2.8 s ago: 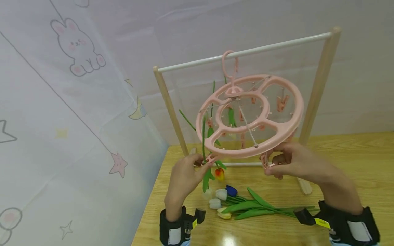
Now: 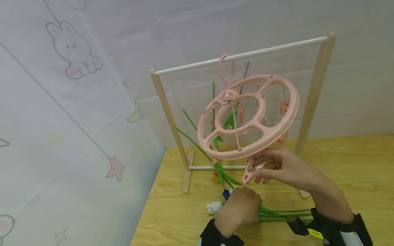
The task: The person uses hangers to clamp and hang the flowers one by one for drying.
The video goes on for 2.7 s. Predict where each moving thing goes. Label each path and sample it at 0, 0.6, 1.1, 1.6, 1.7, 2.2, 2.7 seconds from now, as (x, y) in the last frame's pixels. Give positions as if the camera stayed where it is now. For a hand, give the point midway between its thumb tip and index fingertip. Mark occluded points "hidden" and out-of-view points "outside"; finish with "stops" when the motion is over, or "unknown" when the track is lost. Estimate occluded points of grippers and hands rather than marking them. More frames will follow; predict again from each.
light blue tulip: (265, 210) (250, 201) (250, 204) (242, 171) (240, 169) (242, 169) (244, 165)
left hand: (259, 215) (230, 209) (233, 202) (243, 180) (243, 178) stops

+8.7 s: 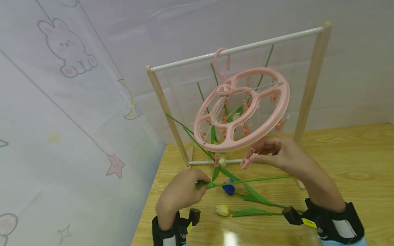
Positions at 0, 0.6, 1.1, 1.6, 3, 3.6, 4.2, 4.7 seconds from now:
light blue tulip: (234, 182) (233, 153) (240, 151) (243, 150) (225, 148) (222, 149) (219, 149) (209, 149)
left hand: (214, 187) (229, 169) (237, 167) (242, 165) (233, 162) (231, 161) (229, 161) (224, 161)
right hand: (255, 156) (257, 156) (257, 158) (256, 156) (278, 123) (276, 123) (277, 125) (269, 138)

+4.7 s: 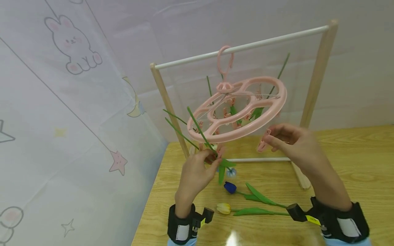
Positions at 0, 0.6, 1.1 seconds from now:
left hand: (225, 160) (233, 190) unknown
right hand: (271, 137) (257, 149) unknown

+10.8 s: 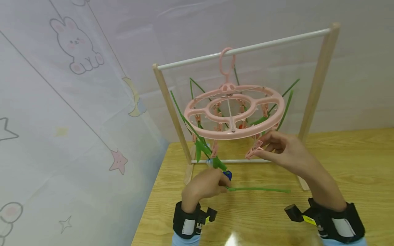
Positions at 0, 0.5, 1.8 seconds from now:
yellow tulip: (237, 189) (243, 157) hidden
left hand: (236, 191) (243, 169) unknown

